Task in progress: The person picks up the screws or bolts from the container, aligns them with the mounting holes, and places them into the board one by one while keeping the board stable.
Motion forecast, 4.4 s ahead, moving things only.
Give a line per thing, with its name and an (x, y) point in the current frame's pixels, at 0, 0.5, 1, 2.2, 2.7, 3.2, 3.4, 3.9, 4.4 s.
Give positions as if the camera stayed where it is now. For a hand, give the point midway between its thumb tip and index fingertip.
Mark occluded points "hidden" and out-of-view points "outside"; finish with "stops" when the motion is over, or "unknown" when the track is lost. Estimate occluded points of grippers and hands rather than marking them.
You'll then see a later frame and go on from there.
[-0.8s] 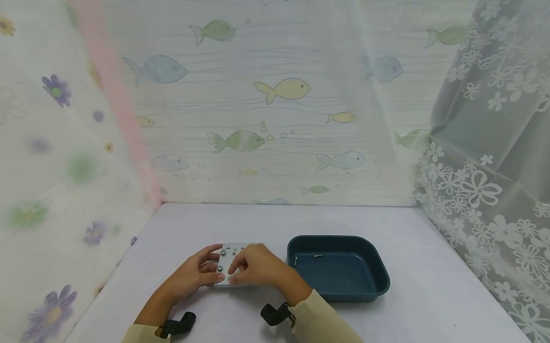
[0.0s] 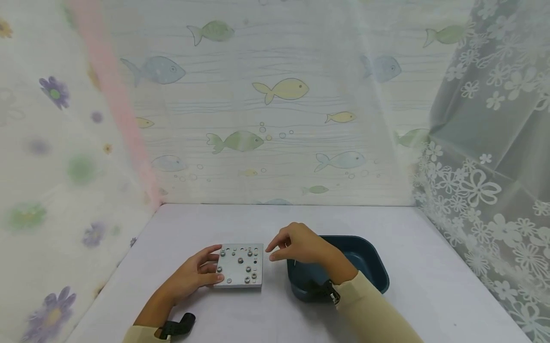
small silver screw: (294, 263) (294, 263) (294, 263) (301, 260) (296, 252) (285, 247) (280, 247) (264, 250) (256, 258)
right hand: (265, 256) (291, 256) (295, 261) (303, 260) (296, 251) (283, 244) (276, 244) (261, 247) (253, 252)

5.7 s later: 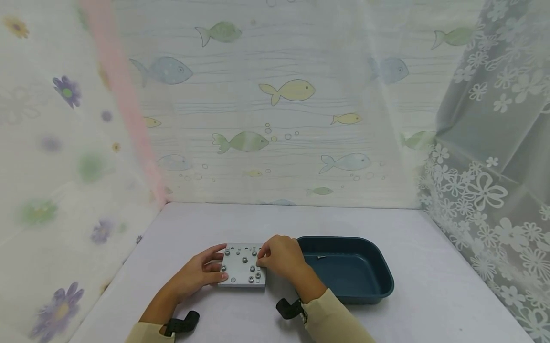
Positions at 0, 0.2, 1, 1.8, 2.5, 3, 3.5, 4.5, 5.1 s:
small silver screw: (321, 257) (321, 257) (321, 257) (321, 257) (319, 259) (315, 256) (301, 241) (258, 248) (258, 249)
right hand: (255, 261) (255, 260) (294, 242) (317, 257) (315, 261) (312, 261) (296, 248) (258, 244) (257, 245)

